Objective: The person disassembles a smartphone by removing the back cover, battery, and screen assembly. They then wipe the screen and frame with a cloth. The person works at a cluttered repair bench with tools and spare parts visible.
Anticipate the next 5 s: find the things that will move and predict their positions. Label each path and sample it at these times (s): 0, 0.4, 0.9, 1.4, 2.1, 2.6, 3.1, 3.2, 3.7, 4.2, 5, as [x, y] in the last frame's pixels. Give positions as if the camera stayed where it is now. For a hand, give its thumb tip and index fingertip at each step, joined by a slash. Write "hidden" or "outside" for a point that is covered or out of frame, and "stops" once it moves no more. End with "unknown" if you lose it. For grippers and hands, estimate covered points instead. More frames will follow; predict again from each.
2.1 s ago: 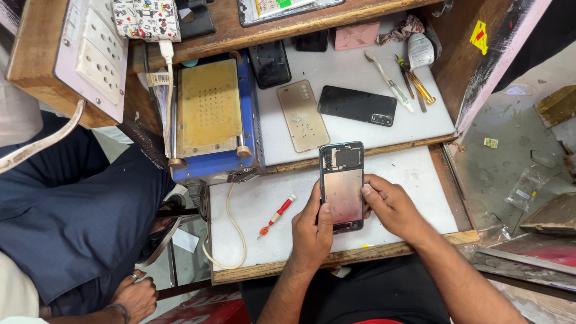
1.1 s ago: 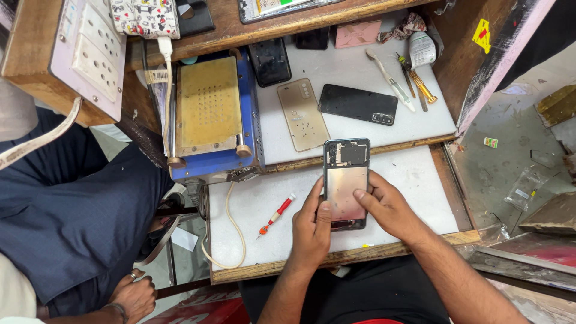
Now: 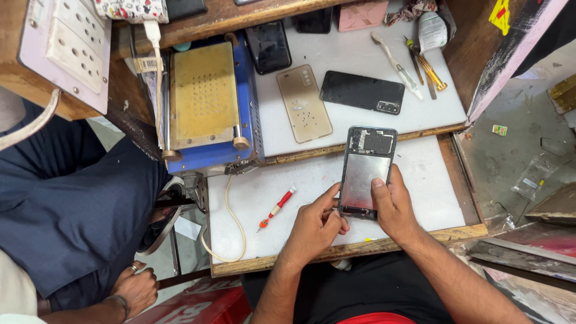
opened smartphone with silver inner plate: [367, 172] [365, 170] [373, 117] [388, 137] [381, 167] [377, 168] [367, 173] [367, 174] [365, 174] [363, 175] [351, 208]
left hand: [335, 214]/[340, 184] [345, 204]/[341, 182] [308, 122]/[308, 117] [340, 184]/[342, 171] [329, 187]/[337, 186] [329, 190]/[334, 192] [329, 194]/[328, 200] [332, 190]/[327, 200] [326, 201]/[328, 192] [324, 202]/[327, 193] [245, 174]/[236, 169]
right hand: [378, 179]/[369, 169] [374, 179]/[369, 171] [380, 129]/[377, 119] [387, 152]/[391, 133] [366, 186]/[379, 165] [362, 189]/[374, 169] [358, 194]/[368, 169] [358, 194]/[368, 169] [358, 194]/[366, 168] [357, 196]/[365, 170] [375, 211]/[374, 191]

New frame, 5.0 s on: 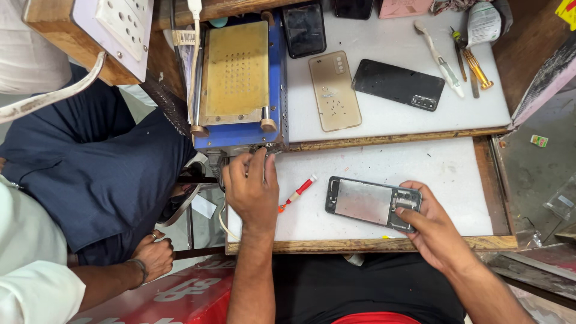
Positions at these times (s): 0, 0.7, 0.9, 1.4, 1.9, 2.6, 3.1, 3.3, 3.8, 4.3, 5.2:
opened smartphone with silver inner plate: [373, 203] [369, 215] stops
thin metal scraping blade: hidden hidden hidden hidden hidden hidden hidden hidden hidden [360, 196] [371, 202]
left hand: [269, 159]/[261, 153] [377, 210]/[378, 200] [379, 212]/[378, 202] [381, 209]/[377, 207] [382, 210]/[379, 208] [383, 212]/[380, 209] [377, 208]/[375, 206] [376, 208]/[373, 206] [371, 206]/[369, 204] [362, 200]/[360, 200] [371, 206]/[368, 205]
right hand: [398, 209]/[399, 189] [391, 234]/[389, 210] [390, 236]/[388, 213] stops

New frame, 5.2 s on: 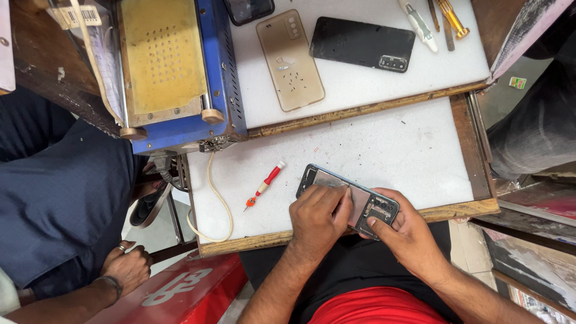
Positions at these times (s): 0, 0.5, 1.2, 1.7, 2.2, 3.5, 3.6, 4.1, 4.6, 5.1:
opened smartphone with silver inner plate: [348, 201] [352, 198] [345, 190] [347, 189] [347, 190] [351, 189] [345, 184] [339, 180] stops
thin metal scraping blade: [347, 187] [341, 182] hidden hidden [339, 195] [320, 182] [321, 181] [327, 164] [323, 168] [329, 169]
left hand: [347, 191]/[344, 190] [340, 188]/[337, 187] [340, 199]/[338, 196] [340, 199]/[338, 197] [337, 198]/[336, 193] [312, 184]/[311, 179] [315, 186]/[309, 178] [328, 171]/[325, 163] [327, 168]/[322, 169] [332, 168]/[327, 168]
right hand: [371, 222]/[371, 195] [375, 215]/[371, 187] [348, 173]/[347, 164] [345, 168]/[345, 162] [343, 152]/[341, 148] [354, 214]/[357, 178] [353, 210]/[355, 177] [349, 208]/[345, 176] [348, 210]/[344, 178] [348, 211]/[347, 181]

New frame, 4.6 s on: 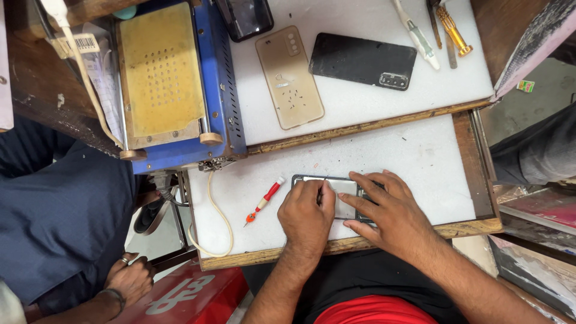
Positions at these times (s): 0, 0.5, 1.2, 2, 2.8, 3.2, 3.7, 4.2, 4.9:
small red screwdriver: [265, 201] [265, 201] [262, 202] [246, 191] stops
left hand: [326, 184]/[321, 186] [331, 185]/[326, 185] [310, 184]/[307, 184] [318, 186]/[313, 186] [324, 183]/[320, 188] [321, 184]/[316, 187] [309, 181]/[305, 183] [314, 180]/[311, 185] [325, 216]/[320, 212]
right hand: [346, 228]/[343, 195] [347, 229]/[346, 199] [348, 229]/[356, 207] [350, 231]/[360, 210] [352, 229]/[364, 210] [351, 230]/[364, 211] [352, 228]/[365, 209] [352, 229]/[365, 211] [322, 184]/[324, 172]

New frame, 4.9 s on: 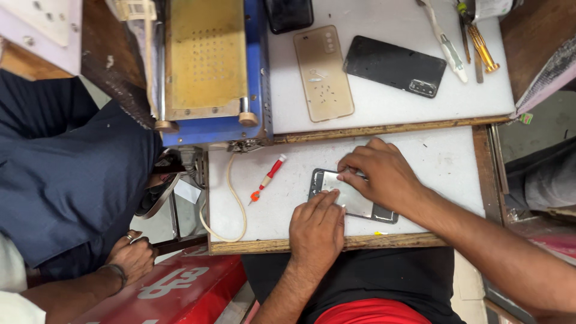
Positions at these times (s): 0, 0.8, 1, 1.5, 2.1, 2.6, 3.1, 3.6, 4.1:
right hand: [342, 179]/[344, 169] [318, 170]/[330, 160] [342, 172]/[347, 163] [322, 166]/[324, 162] [327, 163]/[326, 160] [371, 170]/[372, 166] [390, 176]/[392, 172] [384, 174]/[388, 172] [402, 177]/[400, 173]

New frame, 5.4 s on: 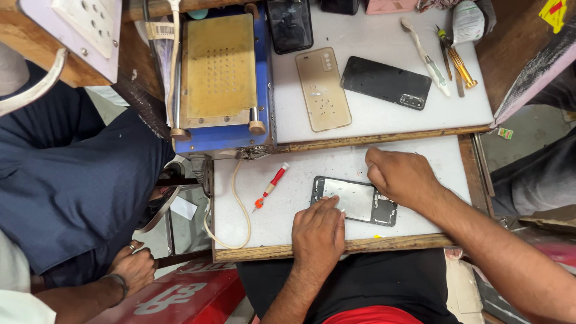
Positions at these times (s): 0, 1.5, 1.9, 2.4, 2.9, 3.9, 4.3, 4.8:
opened smartphone with silver inner plate: [354, 201] [356, 199] [358, 202] [369, 190] [370, 201] [373, 187] stops
small metal pin tool: hidden hidden hidden hidden hidden [230, 158] [225, 178] [358, 166]
left hand: [341, 215]/[337, 213] [296, 197]/[294, 186] [359, 226]/[362, 191] [359, 211]/[360, 191] [367, 218]/[365, 195] [234, 157]/[228, 156] [231, 168]/[225, 159] [354, 174]/[354, 163]
right hand: [367, 167]/[372, 165] [413, 194]/[420, 196] [394, 232]/[391, 193] [406, 185]/[403, 156] [390, 202]/[391, 170] [380, 159]/[369, 141] [382, 163]/[368, 144] [383, 162]/[370, 147]

